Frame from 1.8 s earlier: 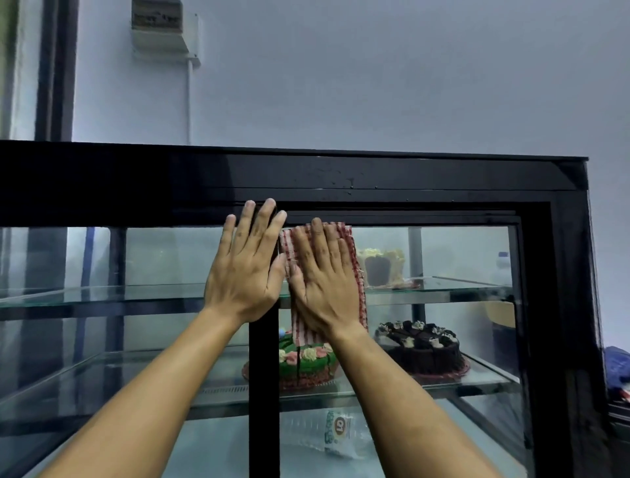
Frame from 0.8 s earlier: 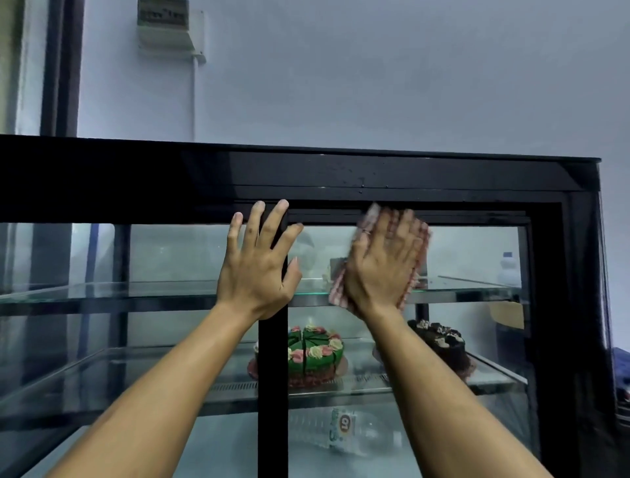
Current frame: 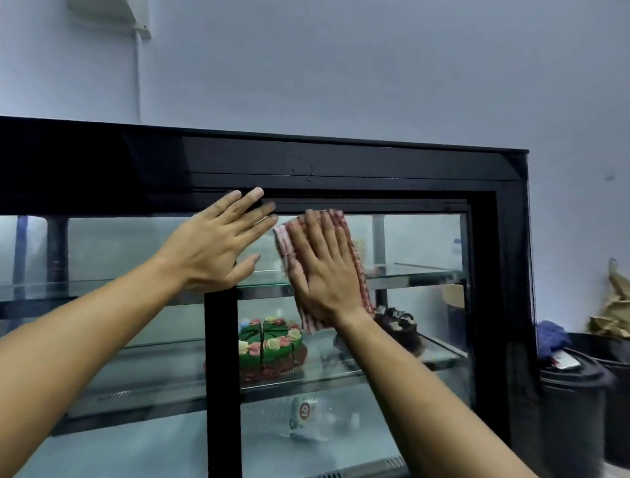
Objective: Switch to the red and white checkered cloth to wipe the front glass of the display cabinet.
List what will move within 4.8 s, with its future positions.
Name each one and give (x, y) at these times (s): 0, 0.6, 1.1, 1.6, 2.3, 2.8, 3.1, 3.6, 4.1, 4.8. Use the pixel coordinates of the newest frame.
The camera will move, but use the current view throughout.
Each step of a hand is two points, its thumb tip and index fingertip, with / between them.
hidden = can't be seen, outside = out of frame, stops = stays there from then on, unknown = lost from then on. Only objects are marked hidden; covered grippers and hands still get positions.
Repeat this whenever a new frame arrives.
red and white checkered cloth: (323, 268) (379, 247) (451, 271) (341, 304) (299, 379) (447, 305) (363, 302) (287, 414) (283, 439) (320, 372)
left hand: (258, 250)/(270, 209) (257, 252)/(286, 215) (260, 245)/(289, 209) (262, 243)/(288, 214) (260, 248)/(287, 215) (271, 260)/(303, 231) (275, 258)/(306, 229) (279, 261)/(306, 226) (283, 269)/(313, 235) (291, 292)/(320, 245)
right hand: (296, 254)/(303, 217) (362, 224)/(385, 196) (450, 252)/(477, 238) (309, 301)/(307, 265) (262, 387)/(251, 347) (439, 283)/(465, 268) (347, 278)/(377, 256) (258, 394)/(264, 355) (255, 418)/(261, 377) (288, 359)/(289, 321)

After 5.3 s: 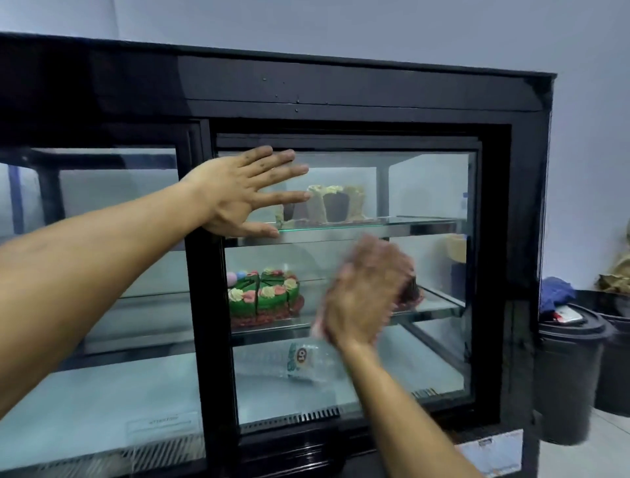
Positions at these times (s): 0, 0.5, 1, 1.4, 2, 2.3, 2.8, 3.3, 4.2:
red and white checkered cloth: (362, 291) (440, 302) (406, 285) (344, 302) (415, 322) (297, 332) (299, 302) (369, 332) (403, 366)
left hand: (280, 228)/(310, 184) (281, 228)/(309, 183) (285, 231)/(317, 194) (284, 229)/(315, 195) (287, 231)/(319, 205) (291, 236)/(323, 209) (294, 236)/(325, 211) (295, 238)/(327, 217) (304, 251)/(327, 209)
right hand: (349, 263)/(377, 236) (445, 276)/(476, 266) (388, 264)/(404, 234) (320, 276)/(351, 247) (419, 292)/(451, 284) (265, 335)/(256, 299) (275, 279)/(302, 245) (342, 321)/(350, 284) (408, 345)/(444, 335)

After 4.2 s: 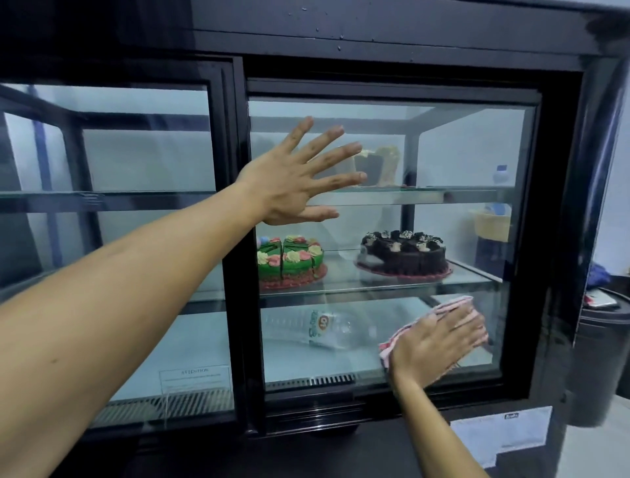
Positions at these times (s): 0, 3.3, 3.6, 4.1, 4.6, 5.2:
red and white checkered cloth: (433, 335) (461, 287) (482, 330) (314, 335) (334, 380) (324, 399)
left hand: (340, 210)/(367, 165) (357, 247)/(384, 209) (358, 248)/(385, 209) (358, 241)/(381, 209) (359, 246)/(381, 211) (360, 248)/(384, 210)
right hand: (439, 315)/(480, 306) (464, 252)/(502, 247) (489, 310)/(518, 301) (284, 337)/(280, 300) (303, 402)/(288, 366) (295, 439)/(273, 412)

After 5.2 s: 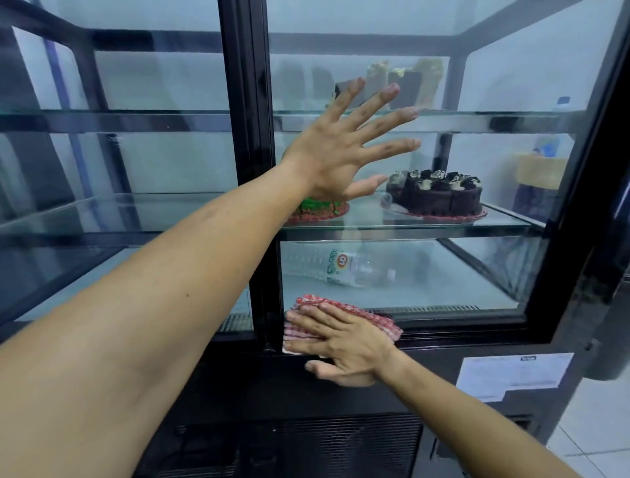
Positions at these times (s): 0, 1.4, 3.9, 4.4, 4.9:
red and white checkered cloth: (340, 327) (372, 326) hidden hidden (524, 260)
right hand: (310, 359)/(290, 334) (346, 354)/(324, 327) unknown

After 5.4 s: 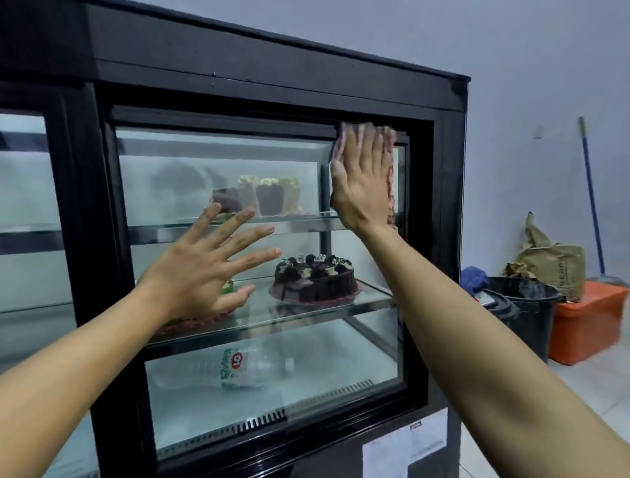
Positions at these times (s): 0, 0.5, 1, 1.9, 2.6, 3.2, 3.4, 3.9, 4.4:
red and white checkered cloth: (363, 177) (387, 169) (387, 176) (402, 167) (330, 209) (193, 108) (253, 113) (271, 94) (351, 106)
left hand: (252, 283)/(274, 239) (252, 286)/(274, 242) (234, 225)/(239, 174) (200, 160)/(152, 106) (206, 163)/(156, 108) (84, 47)/outside (90, 54)/outside (112, 68)/(90, 0) (273, 74)/(264, 18)
right hand: (341, 161)/(359, 132) (369, 142)/(404, 136) (365, 156)/(384, 128) (384, 151)/(399, 131) (303, 191)/(311, 155) (143, 72)/(138, 18) (213, 79)/(209, 31) (231, 70)/(222, 20) (325, 83)/(327, 38)

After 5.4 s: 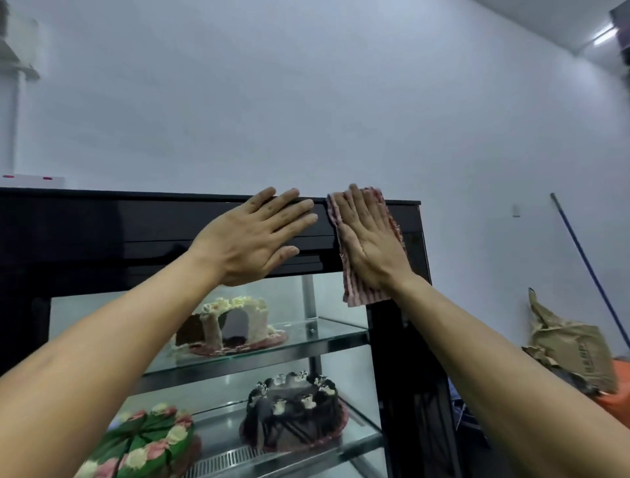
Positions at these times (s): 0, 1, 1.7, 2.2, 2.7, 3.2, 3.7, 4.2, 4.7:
red and white checkered cloth: (368, 244) (402, 246) (409, 291) (421, 372) (430, 417) (419, 411) outside (425, 446) outside
left hand: (295, 246)/(310, 209) (297, 249)/(315, 215) (327, 315)/(340, 277) (333, 325)/(340, 282) (333, 325)/(341, 282) (345, 344)/(352, 303) stops
right hand: (345, 225)/(341, 193) (390, 223)/(401, 199) (393, 268)/(414, 246) (403, 343)/(431, 319) (414, 392)/(437, 364) (428, 379)/(455, 369) outside (427, 418)/(451, 393) (458, 472)/(478, 463)

